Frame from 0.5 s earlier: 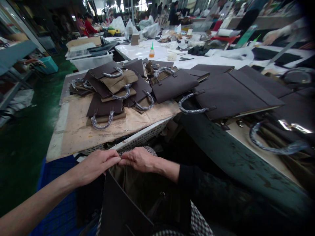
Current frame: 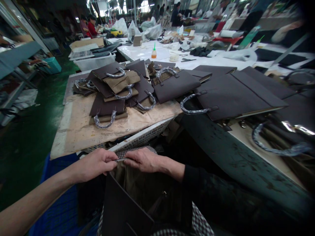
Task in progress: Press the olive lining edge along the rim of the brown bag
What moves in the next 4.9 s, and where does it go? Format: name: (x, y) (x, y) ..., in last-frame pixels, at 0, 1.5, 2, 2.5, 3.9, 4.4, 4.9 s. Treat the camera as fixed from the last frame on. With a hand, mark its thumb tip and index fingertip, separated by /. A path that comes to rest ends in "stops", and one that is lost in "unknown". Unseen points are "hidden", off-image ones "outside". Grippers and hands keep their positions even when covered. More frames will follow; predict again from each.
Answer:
brown bag with olive lining: (144, 202) (155, 184) (127, 193) (123, 214) (115, 212) (119, 212) (120, 212)
left hand: (118, 164)/(118, 170) (127, 207)/(125, 180) unknown

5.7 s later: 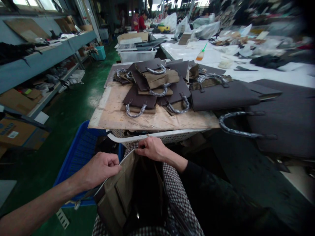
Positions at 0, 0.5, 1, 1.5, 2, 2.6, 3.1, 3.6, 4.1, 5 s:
brown bag with olive lining: (130, 193) (132, 184) (140, 177) (144, 176) (143, 176) (143, 177) (145, 177) (143, 177) (145, 177) (158, 179)
left hand: (122, 166)/(116, 173) (137, 149)/(136, 155) (134, 149)/(131, 157) (139, 150)/(134, 157) (139, 150)/(135, 157) (140, 150)/(135, 159) (141, 151)/(137, 159) (148, 148)/(148, 148) (152, 149)/(150, 151) unknown
right hand: (136, 150)/(141, 152) (137, 148)/(141, 150) (152, 151)/(152, 150) (155, 147)/(158, 148) (155, 148)/(156, 148) (155, 148)/(156, 149) (156, 146)/(158, 145) (153, 147)/(150, 145) (153, 149)/(152, 147) (208, 198)/(194, 182)

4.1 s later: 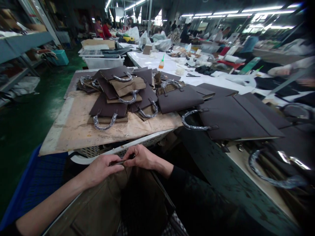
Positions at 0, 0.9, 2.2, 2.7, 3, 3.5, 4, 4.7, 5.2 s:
brown bag with olive lining: (117, 205) (127, 207) (118, 208) (117, 208) (117, 210) (117, 210) (115, 211) (121, 205) (121, 205)
right hand: (125, 164)/(124, 162) (177, 210)/(165, 194) (118, 174)/(120, 172) (117, 176)/(120, 181) (120, 175)/(122, 179) (121, 173)/(124, 177) (122, 171)/(124, 175) (151, 173)/(153, 171) (145, 179)/(145, 172)

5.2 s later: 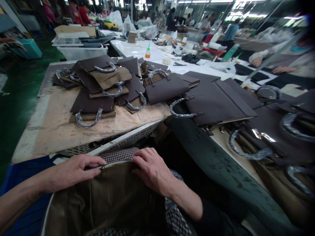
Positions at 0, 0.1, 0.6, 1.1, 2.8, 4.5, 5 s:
brown bag with olive lining: (108, 202) (105, 201) (105, 197) (104, 199) (111, 197) (116, 195) (120, 194)
left hand: (105, 171)/(115, 168) (104, 171)/(113, 168) (100, 172)/(110, 168) (99, 175)/(108, 168) (116, 173)/(117, 179) (117, 172)/(121, 174) unknown
right hand: (133, 171)/(133, 165) (134, 171)/(135, 169) (136, 171)/(137, 170) (136, 163)/(134, 158) (152, 172)/(144, 168) (151, 178)/(154, 176) (149, 174)/(148, 166)

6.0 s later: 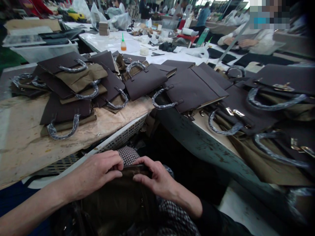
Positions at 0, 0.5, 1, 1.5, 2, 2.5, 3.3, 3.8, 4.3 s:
brown bag with olive lining: (112, 206) (113, 206) (113, 206) (115, 206) (114, 205) (113, 205) (113, 204) (112, 203) (105, 210)
left hand: (120, 171)/(118, 173) (123, 169)/(121, 172) (126, 170)/(120, 172) (124, 171)/(123, 175) (125, 169)/(125, 173) (123, 169)/(120, 174) (126, 168)/(117, 173) (125, 170)/(118, 166) (118, 179)/(125, 177)
right hand: (135, 179)/(133, 168) (135, 179)/(133, 168) (134, 179)/(133, 168) (135, 177)/(132, 168) (136, 173)/(134, 161) (135, 171)/(129, 170) (132, 167)/(136, 170) (131, 167)/(130, 160) (130, 166)/(127, 168)

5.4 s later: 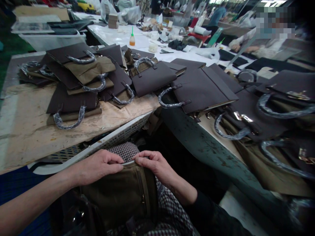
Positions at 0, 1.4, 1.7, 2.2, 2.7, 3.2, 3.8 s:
left hand: (125, 168)/(125, 176) (124, 164)/(124, 171) (126, 163)/(125, 170) (125, 163)/(125, 170) (123, 164)/(123, 169) (124, 163)/(124, 168) (129, 166)/(129, 168)
right hand: (137, 160)/(133, 161) (136, 173)/(137, 170) (135, 170)/(139, 171) (131, 172)/(128, 168) (129, 165)/(130, 167) (130, 168)/(131, 169) (136, 164)/(133, 164)

